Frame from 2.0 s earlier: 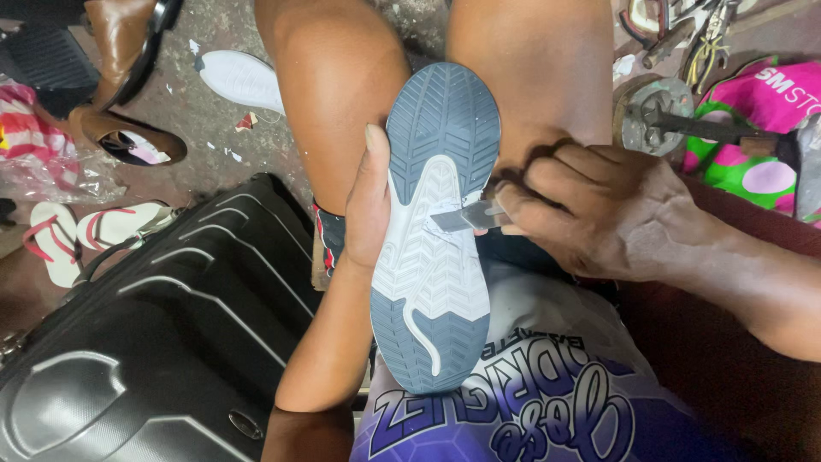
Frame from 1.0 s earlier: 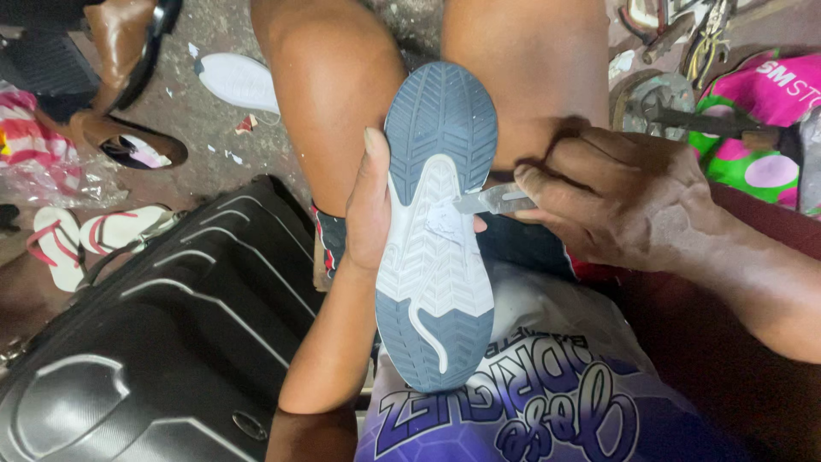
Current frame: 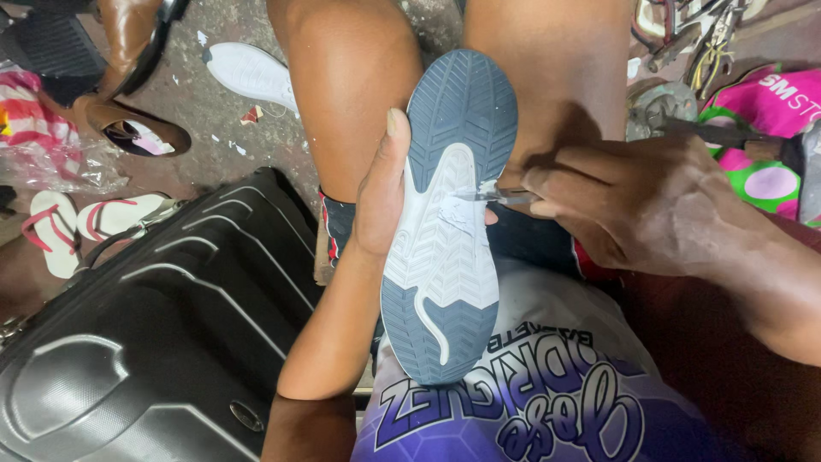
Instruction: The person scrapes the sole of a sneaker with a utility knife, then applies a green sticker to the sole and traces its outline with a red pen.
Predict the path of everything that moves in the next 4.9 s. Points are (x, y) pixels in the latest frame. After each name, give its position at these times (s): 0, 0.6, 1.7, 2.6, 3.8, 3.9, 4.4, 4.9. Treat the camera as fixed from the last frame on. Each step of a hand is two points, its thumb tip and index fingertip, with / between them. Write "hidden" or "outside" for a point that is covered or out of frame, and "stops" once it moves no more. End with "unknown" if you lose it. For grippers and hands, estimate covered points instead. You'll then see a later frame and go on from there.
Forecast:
white sneaker with blue-gray sole: (449, 218) (450, 220) (414, 164) (394, 161) (390, 158) (388, 158) (384, 152) (392, 157)
metal utility knife: (503, 196) (494, 190) (513, 221) (455, 225) (442, 218) (439, 218) (450, 212) (453, 221)
left hand: (384, 113)/(471, 106) (390, 113)/(476, 116) (297, 133)/(420, 86) (280, 175)/(371, 77) (297, 200)/(360, 89) (292, 196)/(350, 86) (278, 193)/(338, 77) (299, 208)/(361, 87)
right hand: (549, 210)/(538, 189) (548, 188)/(517, 178) (518, 247)/(515, 202) (464, 248)/(447, 182) (460, 248)/(430, 174) (461, 247)/(431, 176) (460, 245)/(441, 164) (463, 244)/(440, 164)

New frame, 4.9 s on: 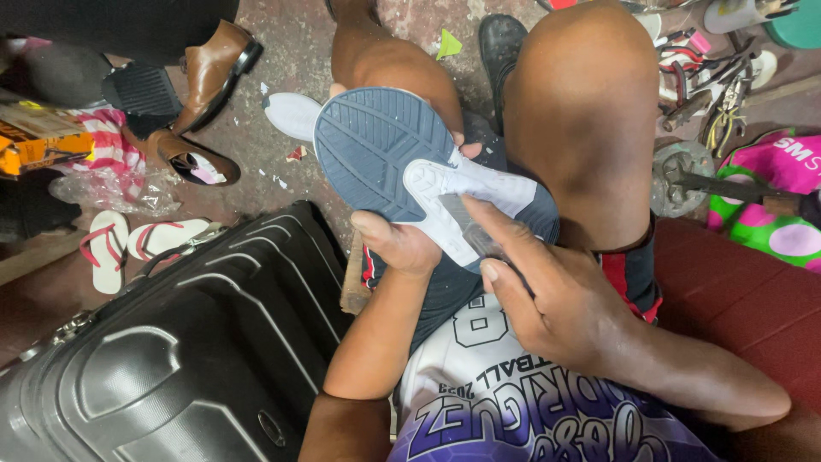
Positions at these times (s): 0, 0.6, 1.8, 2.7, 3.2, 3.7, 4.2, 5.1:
white sneaker with blue-gray sole: (431, 186) (424, 191) (436, 195) (433, 196) (426, 201) (426, 208) (434, 199) (445, 192)
metal utility knife: (485, 244) (514, 229) (504, 209) (494, 216) (485, 223) (488, 237) (509, 221) (515, 227)
left hand: (349, 226)/(406, 127) (324, 193)/(407, 113) (337, 187)/(440, 134) (336, 199)/(426, 132) (332, 210)/(420, 137) (336, 226)/(415, 142) (350, 223)/(416, 132) (353, 214)/(425, 127)
right hand: (493, 265)/(476, 193) (522, 258)/(507, 198) (508, 231)/(514, 187) (499, 231)/(497, 190) (485, 241)/(482, 197) (486, 252)/(483, 209) (506, 237)/(507, 193) (516, 243)/(516, 196)

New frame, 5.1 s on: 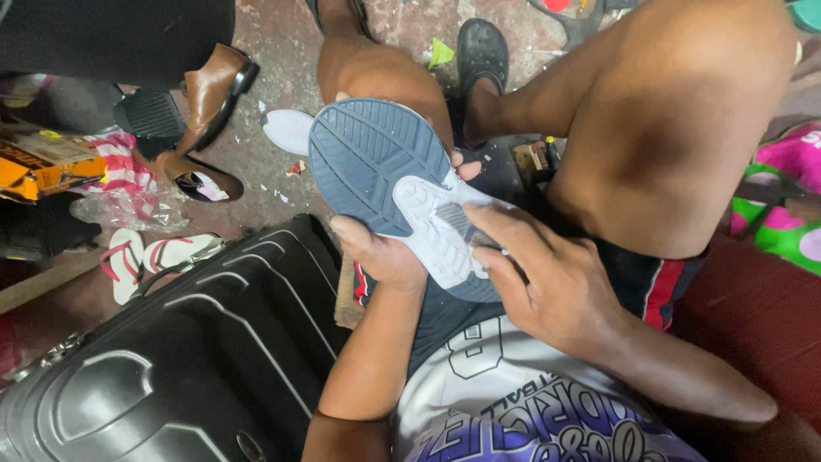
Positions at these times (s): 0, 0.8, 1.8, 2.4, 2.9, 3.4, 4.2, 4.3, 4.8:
left hand: (322, 226)/(399, 138) (321, 229)/(381, 135) (321, 227)/(377, 132) (319, 237)/(373, 136) (314, 235)/(369, 137) (316, 234)/(376, 137) (319, 237)/(378, 133) (322, 240)/(368, 132) (318, 237)/(377, 134)
right hand: (484, 254)/(478, 206) (480, 265)/(471, 215) (492, 261)/(485, 209) (484, 266)/(476, 217) (483, 272)/(468, 224) (492, 274)/(471, 227) (489, 256)/(478, 207) (490, 255)/(476, 207) (499, 258)/(479, 212)

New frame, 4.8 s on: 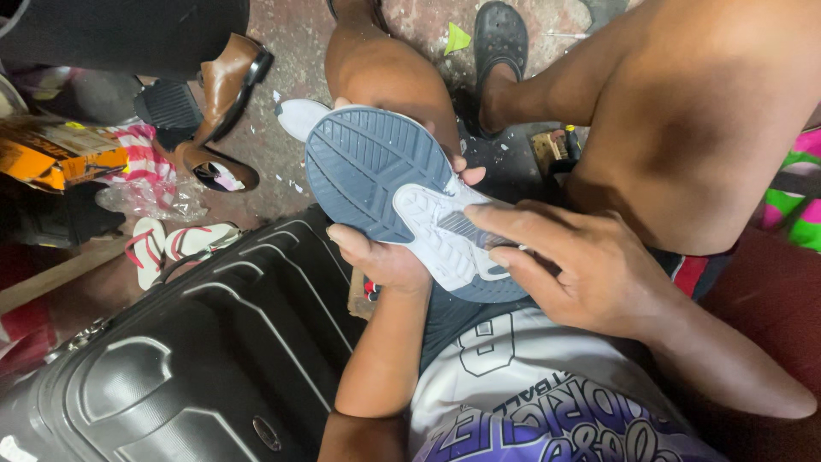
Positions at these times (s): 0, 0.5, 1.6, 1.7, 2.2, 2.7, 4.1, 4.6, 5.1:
white sneaker with blue-gray sole: (418, 208) (420, 207) (490, 178) (494, 168) (489, 169) (479, 174) (480, 176) (481, 184) (482, 194)
metal utility knife: (485, 237) (486, 238) (577, 151) (580, 144) (570, 150) (559, 160) (558, 155) (549, 162) (547, 168)
left hand: (318, 234)/(377, 128) (324, 236)/(374, 125) (439, 154)/(388, 89) (456, 159)/(424, 123) (482, 175)/(473, 161) (475, 180)/(461, 174) (467, 186)/(443, 176) (472, 180)/(466, 171) (472, 190)/(462, 185)
right hand: (501, 254)/(480, 207) (493, 253)/(479, 204) (525, 204)/(548, 147) (528, 191)/(551, 136) (515, 191)/(539, 136) (507, 193)/(530, 141) (509, 193)/(528, 138) (502, 206)/(523, 144) (494, 214)/(523, 148)

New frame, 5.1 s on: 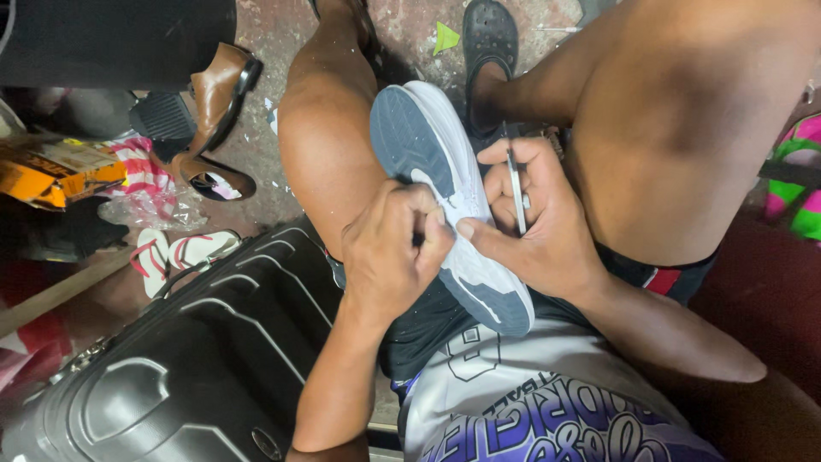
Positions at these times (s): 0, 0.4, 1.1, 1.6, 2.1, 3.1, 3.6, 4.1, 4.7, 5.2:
white sneaker with blue-gray sole: (450, 209) (460, 200) (467, 189) (440, 211) (398, 207) (408, 195) (403, 192) (403, 193) (398, 189) (403, 194)
metal utility knife: (514, 182) (538, 159) (543, 203) (508, 189) (475, 231) (451, 222) (465, 227) (457, 233) (457, 226) (450, 240)
left hand: (439, 206)/(425, 203) (456, 262)/(441, 258) (417, 230)/(407, 181) (402, 214)/(413, 178) (355, 232)/(357, 185) (370, 208)/(373, 169) (365, 203)/(369, 172) (368, 209)/(371, 172) (368, 207)/(361, 169) (367, 212)/(371, 180)
right hand: (463, 229)/(490, 162) (489, 212)/(502, 148) (494, 228)/(502, 135) (476, 220)/(473, 166) (488, 232)/(489, 218) (457, 230)/(462, 213) (481, 238)/(477, 219) (485, 240)/(464, 219) (497, 253)/(467, 220) (482, 247)/(460, 224)

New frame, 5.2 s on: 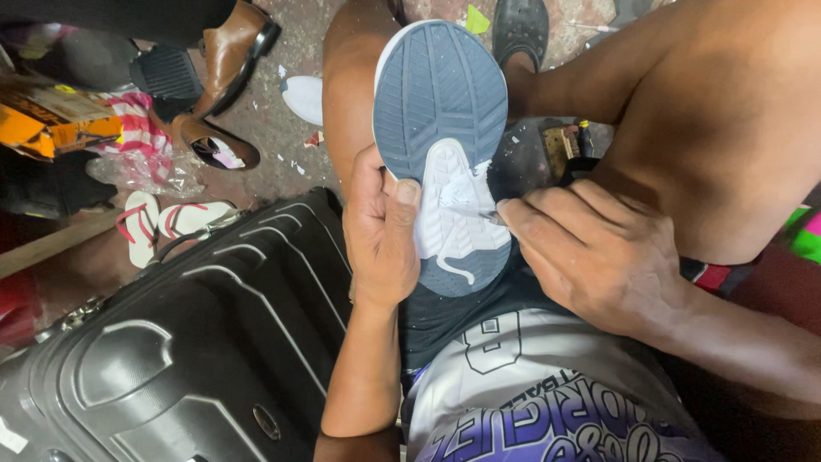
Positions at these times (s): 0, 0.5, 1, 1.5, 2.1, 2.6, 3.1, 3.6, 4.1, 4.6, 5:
white sneaker with blue-gray sole: (448, 167) (452, 165) (449, 165) (456, 169) (458, 167) (469, 163) (469, 169) (468, 172) (461, 163) (429, 184) (430, 188)
metal utility knife: (495, 218) (490, 211) (499, 211) (517, 207) (519, 208) (517, 202) (523, 206) (535, 208) (572, 184) (525, 189) (520, 197)
left hand: (411, 181)/(413, 149) (417, 183)/(413, 145) (413, 182)/(409, 147) (416, 181)/(421, 150) (417, 181)/(420, 146) (430, 178)/(429, 146) (431, 180)/(428, 145) (428, 179)/(429, 148) (420, 177)/(395, 126) (454, 225)/(442, 211) (448, 231)/(444, 210)
right hand: (527, 229)/(509, 202) (524, 243)/(498, 203) (538, 240)/(513, 203) (516, 216)/(521, 195) (514, 217)/(518, 196) (510, 212)/(518, 189) (522, 217)/(526, 195) (537, 218)/(544, 196) (515, 237)/(521, 192) (487, 252)/(489, 199) (487, 255)/(498, 196)

